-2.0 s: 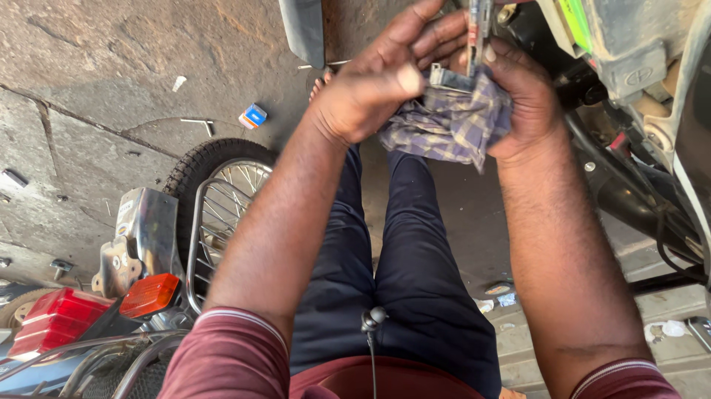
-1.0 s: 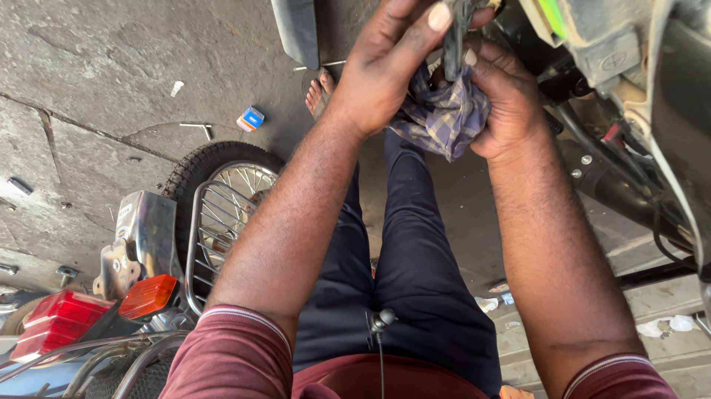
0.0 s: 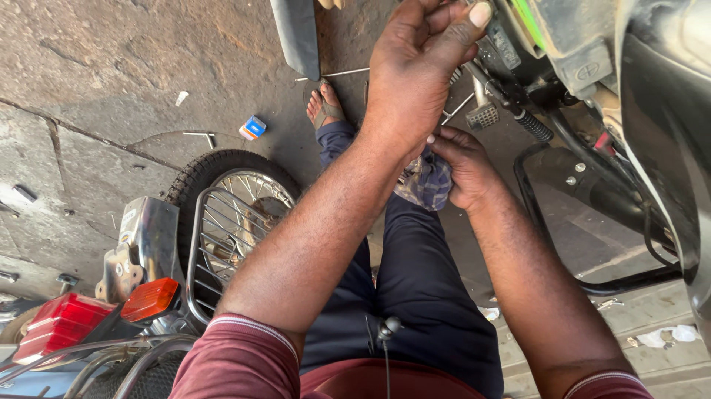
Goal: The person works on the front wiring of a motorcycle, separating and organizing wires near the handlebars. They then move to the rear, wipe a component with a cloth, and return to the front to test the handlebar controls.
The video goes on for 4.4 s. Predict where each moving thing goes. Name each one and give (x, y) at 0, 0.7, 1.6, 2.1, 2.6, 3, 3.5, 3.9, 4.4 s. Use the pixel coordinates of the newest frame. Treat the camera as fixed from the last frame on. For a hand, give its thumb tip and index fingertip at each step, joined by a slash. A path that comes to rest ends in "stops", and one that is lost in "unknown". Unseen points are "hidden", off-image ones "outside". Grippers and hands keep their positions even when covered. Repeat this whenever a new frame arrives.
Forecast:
purple checkered cloth: (425, 181) (424, 191) (437, 183) (445, 183) (444, 217) (450, 382) (155, 390) outside outside
small grey fuse holder: (478, 9) outside outside outside hidden hidden hidden hidden hidden
left hand: (474, 19)/outside (484, 4)/outside (476, 17)/outside (467, 5)/outside outside (462, 373)/(459, 280) (192, 383)/(217, 303) outside outside
right hand: (425, 133)/(418, 127) (425, 148)/(416, 148) (440, 135)/(431, 136) (447, 140)/(439, 140) (438, 160)/(408, 156) (497, 365)/(497, 341) outside unknown

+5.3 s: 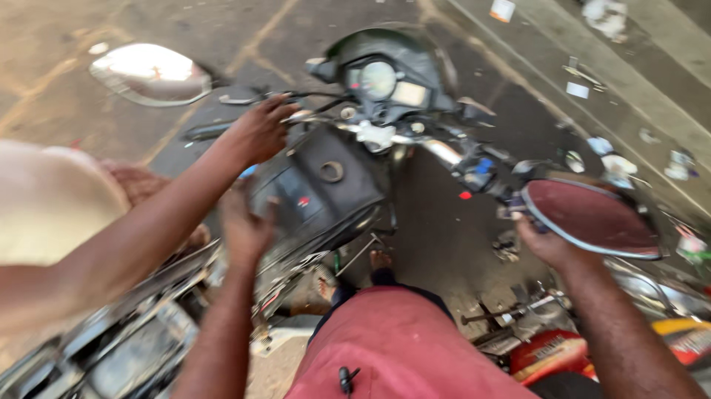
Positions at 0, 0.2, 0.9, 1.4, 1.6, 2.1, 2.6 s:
purple checkered cloth: (527, 215) (517, 203) (578, 213) (585, 199) (590, 204) (583, 201) (578, 195)
left hand: (277, 176)/(259, 151) (278, 133)/(269, 112) (265, 155)/(248, 116) (263, 158)/(244, 116) (265, 157)/(245, 118) stops
right hand: (518, 217)/(530, 197) (522, 216)/(529, 206) (564, 229)/(566, 226) (580, 216)/(583, 215) (584, 206)/(588, 206) (607, 201)/(580, 198) (567, 207)/(604, 198)

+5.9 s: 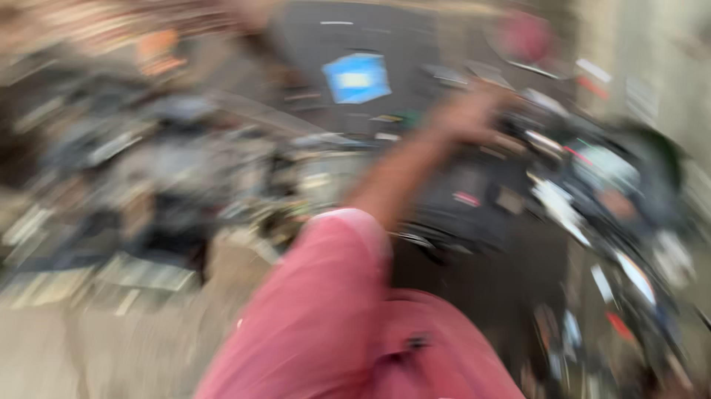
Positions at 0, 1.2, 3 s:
motorcycle handlebar with gauges and mirrors: (559, 205) (569, 205) (577, 206)
left hand: (531, 155)/(539, 97) (499, 139)/(523, 94) (491, 134)/(524, 94)
right hand: (669, 347)/(693, 370) (646, 375)/(660, 387) unknown

